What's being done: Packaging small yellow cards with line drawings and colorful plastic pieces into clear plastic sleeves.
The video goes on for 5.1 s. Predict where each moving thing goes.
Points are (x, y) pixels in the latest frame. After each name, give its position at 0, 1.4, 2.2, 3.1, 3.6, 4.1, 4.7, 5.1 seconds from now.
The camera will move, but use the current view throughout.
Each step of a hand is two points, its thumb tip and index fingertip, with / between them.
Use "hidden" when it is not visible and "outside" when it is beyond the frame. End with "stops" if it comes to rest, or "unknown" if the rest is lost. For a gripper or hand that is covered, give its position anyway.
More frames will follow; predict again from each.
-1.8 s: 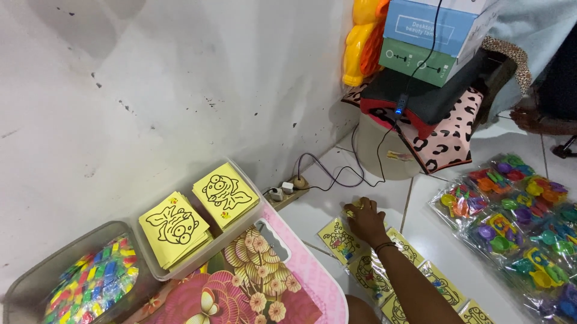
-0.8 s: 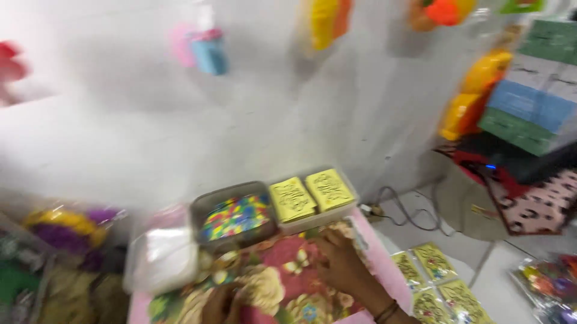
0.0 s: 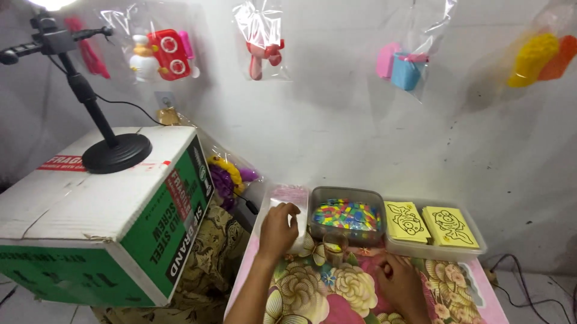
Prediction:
clear plastic sleeve: (285, 214) (368, 259) (363, 262) (361, 266) (350, 269) stops
left hand: (291, 219)/(299, 214) (345, 271)/(377, 257) (350, 294)/(352, 280) (346, 267)/(347, 277) (334, 270)/(324, 284) (335, 270)/(343, 272) (337, 266)/(334, 284) (334, 265)/(331, 284)
right hand: (381, 269)/(380, 271) (394, 262)/(361, 245) (376, 252)/(377, 234) (387, 252)/(389, 249) (370, 257)/(372, 258) (378, 248)/(375, 251) (388, 248)/(375, 258) (381, 252)/(374, 271)

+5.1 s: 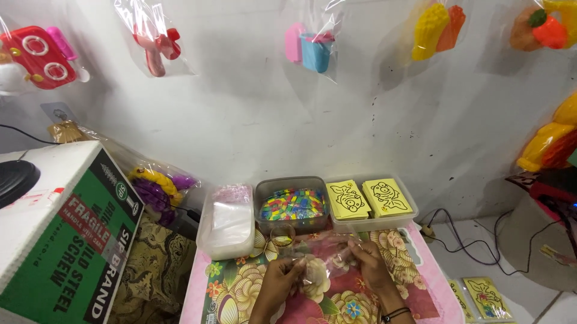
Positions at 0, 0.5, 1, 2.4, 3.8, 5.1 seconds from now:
yellow fish drawing card: (388, 197) (388, 197) (388, 197) (389, 195) (374, 235) (362, 244)
right hand: (349, 242)/(343, 261) (354, 240)/(339, 253) (364, 238)/(352, 257) (352, 209)/(361, 217) (378, 245)/(394, 233) (376, 249)/(386, 227)

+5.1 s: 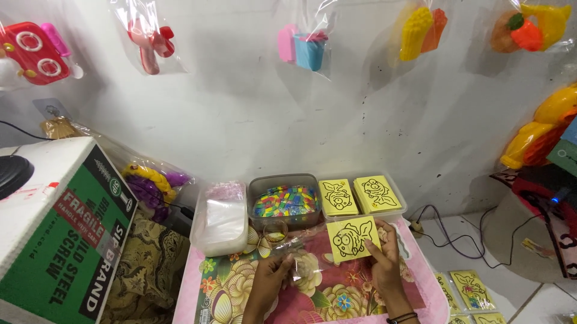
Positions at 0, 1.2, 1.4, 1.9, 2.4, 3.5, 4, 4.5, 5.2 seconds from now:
clear plastic sleeve: (305, 256) (311, 259) (312, 257) (317, 259) (320, 260) (318, 265) stops
yellow fish drawing card: (352, 238) (343, 244) (338, 247) (324, 255) (319, 260) (310, 266) stops
left hand: (292, 256)/(294, 272) (301, 265)/(303, 271) (300, 264)/(303, 271) (299, 262)/(304, 268) (299, 262)/(288, 277) (299, 264)/(305, 263) stops
right hand: (366, 243)/(376, 222) (351, 244)/(357, 237) (351, 244)/(356, 247) (350, 248)/(346, 242) (346, 254)/(343, 249) (339, 259)/(334, 256) (337, 263)/(331, 259) (343, 257)/(333, 240) (345, 257)/(335, 254)

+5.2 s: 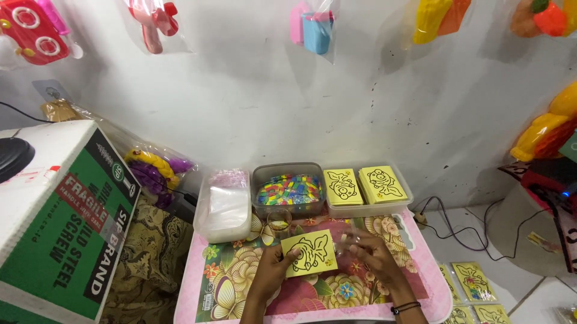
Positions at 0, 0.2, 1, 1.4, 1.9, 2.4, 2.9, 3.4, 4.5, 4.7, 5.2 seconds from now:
right hand: (349, 247)/(339, 243) (348, 249)/(345, 262) (348, 248)/(339, 226) (349, 249)/(339, 239) (349, 249)/(340, 255) (347, 248)/(342, 259) (357, 243)/(357, 252) (354, 244)/(352, 247) (359, 247)/(360, 248) (375, 236)/(373, 239) (327, 192)/(327, 199)

